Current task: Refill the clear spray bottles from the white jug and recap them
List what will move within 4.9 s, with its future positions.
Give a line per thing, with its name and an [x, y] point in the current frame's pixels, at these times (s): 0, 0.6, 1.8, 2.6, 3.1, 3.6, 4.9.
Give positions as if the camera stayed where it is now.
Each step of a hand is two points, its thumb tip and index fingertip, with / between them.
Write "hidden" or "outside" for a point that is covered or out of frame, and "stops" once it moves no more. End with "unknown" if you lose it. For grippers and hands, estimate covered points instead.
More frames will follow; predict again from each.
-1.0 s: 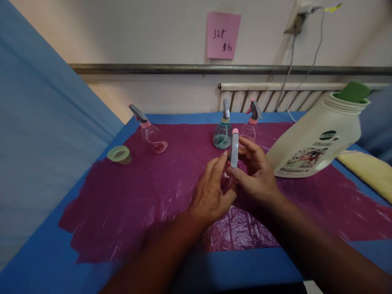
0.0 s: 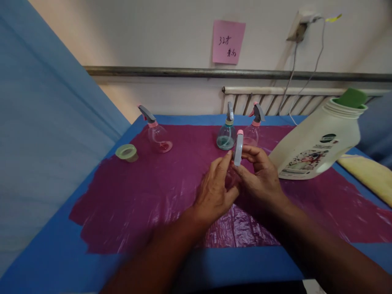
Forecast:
clear pink spray bottle with trigger head: [234, 169] [220, 153] [203, 137] stops
clear pink spray bottle body: [160, 138] [160, 138] [160, 138] [207, 160] [231, 173] [233, 177] [231, 178]
grey and pink trigger spray head: [148, 115] [148, 115] [148, 115] [203, 129] [237, 149] stops
left hand: [236, 183]/[230, 152] [245, 190]/[240, 177] [247, 198]/[246, 194] [249, 201]/[245, 202] [233, 182]/[227, 154] [234, 183]/[232, 152] [238, 181]/[225, 147]
right hand: [235, 166]/[240, 150] [216, 143]/[221, 138] [160, 131]/[158, 112] [199, 148]/[202, 136] [228, 167]/[233, 156] [232, 165]/[240, 143] [229, 169]/[240, 144]

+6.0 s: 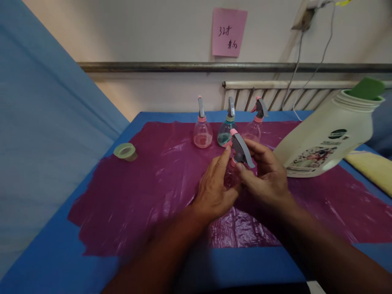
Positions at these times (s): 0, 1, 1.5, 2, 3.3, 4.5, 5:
grey and pink trigger spray head: hidden [246, 148] [355, 113] [121, 234] [131, 211] stops
white jug with green spout: [330, 136] [330, 136] [330, 136] [330, 136] [330, 136] [336, 148] [326, 155]
left hand: [242, 180]/[230, 146] [240, 181]/[228, 146] [244, 182]/[231, 155] [244, 188]/[231, 157] [233, 180]/[223, 153] stops

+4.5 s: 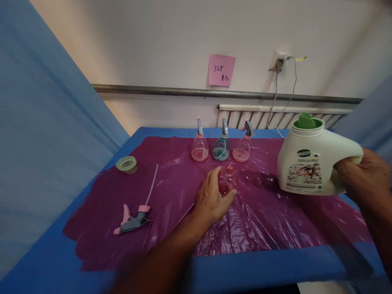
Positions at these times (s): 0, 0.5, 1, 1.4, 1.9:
white jug with green spout: [311, 161] [302, 167] [295, 161] [295, 157] [295, 157]
right hand: [336, 158]/[332, 159] [323, 153]/[319, 149] [311, 144]/[314, 142] [311, 140]/[316, 137] [311, 139]/[315, 134]

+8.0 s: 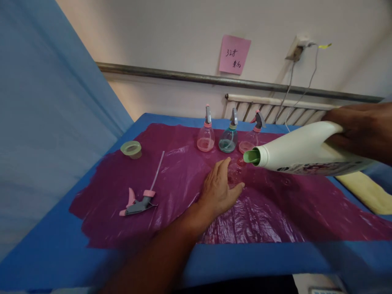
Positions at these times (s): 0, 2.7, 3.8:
clear pink spray bottle body: [236, 173] [230, 178] [231, 172]
grey and pink trigger spray head: [138, 206] [226, 106] [235, 141]

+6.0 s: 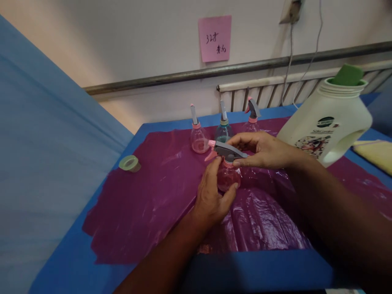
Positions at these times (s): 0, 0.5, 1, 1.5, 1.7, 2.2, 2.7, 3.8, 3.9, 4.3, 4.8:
left hand: [234, 185]/[220, 157] [236, 184]/[206, 153] [236, 184]/[208, 151] stops
right hand: [234, 170]/[224, 153] [233, 168]/[223, 159] [233, 170]/[219, 151] [233, 171]/[217, 147] [235, 170]/[217, 147] [231, 172]/[218, 151] [231, 168]/[227, 153] [229, 169]/[231, 146] stops

